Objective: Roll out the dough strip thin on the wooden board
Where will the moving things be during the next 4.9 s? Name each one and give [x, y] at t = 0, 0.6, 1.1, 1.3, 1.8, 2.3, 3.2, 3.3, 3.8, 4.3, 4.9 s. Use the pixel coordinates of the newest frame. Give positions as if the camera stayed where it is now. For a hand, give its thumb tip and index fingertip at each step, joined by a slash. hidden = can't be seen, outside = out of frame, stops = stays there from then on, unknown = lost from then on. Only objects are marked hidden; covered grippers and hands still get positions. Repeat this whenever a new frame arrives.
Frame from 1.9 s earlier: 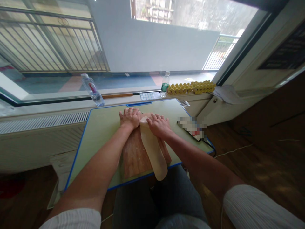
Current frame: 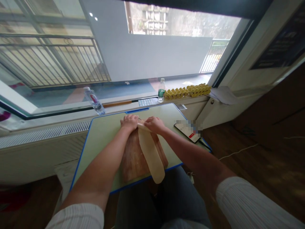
pale wooden rolling pin: [142, 127] [143, 131] [142, 135] [142, 135] [143, 138] [145, 136] [144, 134] [143, 133] [141, 132] [142, 135] [139, 127]
left hand: [137, 116]/[137, 118] [133, 134]/[136, 130] [133, 143]/[132, 139] [132, 144]/[132, 140] [135, 144]/[135, 141] [137, 134]/[136, 129] [137, 131]/[134, 125] [135, 128]/[133, 123] [133, 124]/[132, 124] [136, 131]/[133, 127] [133, 117]/[131, 118]
right hand: [145, 123]/[144, 125] [143, 125]/[148, 116] [147, 127]/[154, 120] [145, 125]/[153, 116] [153, 131]/[153, 131] [150, 127]/[151, 126] [146, 123]/[147, 117] [144, 120]/[145, 115] [143, 119]/[145, 117] [144, 128]/[148, 122] [136, 115]/[143, 111]

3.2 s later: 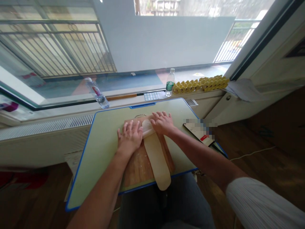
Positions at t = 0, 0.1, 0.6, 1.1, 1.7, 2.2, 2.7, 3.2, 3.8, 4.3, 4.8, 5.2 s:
pale wooden rolling pin: [148, 132] [147, 131] [145, 129] [147, 134] [143, 124] [144, 126] [145, 127] [145, 122] [144, 119] [149, 144] [149, 136] [151, 144]
left hand: [141, 128]/[138, 122] [139, 125]/[137, 119] [137, 121]/[136, 121] [140, 128]/[136, 124] [137, 113]/[135, 114] [138, 116]/[136, 117] [139, 120]/[137, 121] [139, 111]/[137, 114] [140, 123]/[139, 119] [146, 148]/[143, 144] [143, 128]/[142, 122] [145, 143]/[141, 132]
right hand: [151, 120]/[152, 113] [149, 116]/[150, 111] [149, 115]/[150, 112] [150, 126]/[154, 118] [141, 110]/[148, 105] [145, 114]/[150, 109] [148, 116]/[150, 113] [146, 111]/[146, 108] [145, 103]/[150, 105] [157, 136]/[158, 131] [155, 125]/[156, 117] [156, 137]/[160, 127]

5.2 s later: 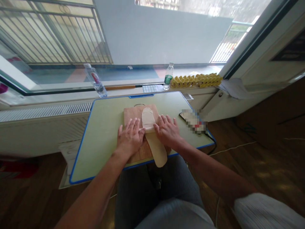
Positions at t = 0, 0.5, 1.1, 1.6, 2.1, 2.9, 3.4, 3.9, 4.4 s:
pale wooden rolling pin: [149, 130] [148, 123] [148, 125] [148, 122] [147, 131] [147, 120] [148, 125] [147, 119] [148, 122]
left hand: [144, 128]/[140, 119] [143, 113]/[140, 108] [143, 118]/[140, 113] [143, 114]/[140, 109] [143, 130]/[139, 120] [142, 109]/[139, 104] [144, 120]/[142, 113] [142, 111]/[140, 107] [143, 115]/[140, 110]
right hand: [154, 124]/[158, 115] [151, 113]/[154, 107] [150, 116]/[153, 110] [150, 114]/[154, 107] [150, 128]/[155, 118] [147, 104]/[150, 101] [151, 115]/[154, 108] [149, 104]/[153, 101] [148, 108]/[151, 102]

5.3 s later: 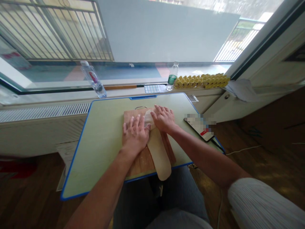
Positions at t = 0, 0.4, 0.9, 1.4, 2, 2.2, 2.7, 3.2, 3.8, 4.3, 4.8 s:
pale wooden rolling pin: [152, 127] [147, 122] [150, 124] [145, 121] [147, 120] [149, 121] [158, 130] [154, 134] [157, 126] [170, 121] [175, 119]
long flat dough strip: [156, 145] [156, 145] [156, 145] [156, 145] [156, 145] [156, 145] [156, 145] [156, 145] [154, 142] [157, 119] hidden
left hand: [149, 125]/[144, 116] [141, 115]/[139, 111] [146, 121]/[143, 115] [139, 112]/[137, 110] [140, 114]/[138, 110] [145, 117]/[141, 111] [160, 134]/[154, 122] [148, 140]/[149, 133] [157, 170]/[167, 160] [160, 111]/[157, 110] unknown
right hand: [152, 112]/[156, 105] [142, 102]/[148, 100] [146, 108]/[150, 104] [138, 99]/[145, 99] [139, 98]/[146, 98] [143, 101]/[149, 99] [158, 114]/[160, 108] [162, 134]/[157, 128] [170, 134]/[169, 131] [177, 132]/[175, 129] [182, 133]/[178, 132]

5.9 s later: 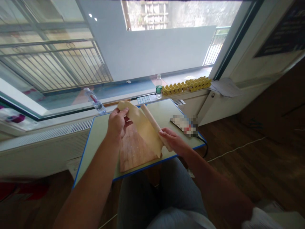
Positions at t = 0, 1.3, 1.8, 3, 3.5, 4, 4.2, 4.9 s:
pale wooden rolling pin: [155, 127] [157, 124] [159, 123] [147, 142] [149, 144] [146, 127] [147, 128] [138, 143]
long flat dough strip: [144, 128] [150, 141] [152, 141] [143, 149] [145, 154] [141, 143] stops
left hand: [129, 109]/[127, 107] [125, 144]/[124, 142] [125, 137]/[126, 134] unknown
right hand: [159, 132]/[159, 134] [165, 130]/[165, 127] [167, 130]/[167, 127] [148, 159]/[148, 151] [152, 164]/[152, 154] [145, 145]/[148, 137] [146, 147]/[149, 139] [148, 161]/[145, 153]

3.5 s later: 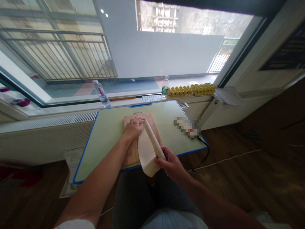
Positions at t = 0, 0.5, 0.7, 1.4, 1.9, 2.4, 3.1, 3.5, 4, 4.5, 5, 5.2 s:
pale wooden rolling pin: [153, 140] [153, 123] [153, 124] [143, 139] [147, 132] [143, 136] [143, 137] [145, 137] [146, 140] [145, 138] [145, 138] [145, 144]
long flat dough strip: [147, 151] [145, 139] [145, 138] [145, 137] [144, 138] stops
left hand: [142, 124]/[146, 119] [144, 151]/[143, 144] [142, 147]/[142, 144] [141, 149]/[142, 145] [142, 148]/[146, 145] [144, 153]/[148, 152] [133, 130]/[132, 127] [135, 132]/[135, 127] [137, 135]/[137, 128] [137, 132]/[137, 125] [137, 132]/[137, 124] [138, 138]/[138, 130]
right hand: [156, 159]/[155, 150] [151, 141]/[153, 134] [151, 143]/[153, 136] [151, 157]/[149, 149] [153, 149]/[154, 141] [153, 152]/[152, 144] [156, 139]/[150, 134] [154, 128]/[154, 130] [154, 133]/[155, 127] [152, 131]/[153, 124] [152, 130]/[153, 122] [153, 137]/[153, 129]

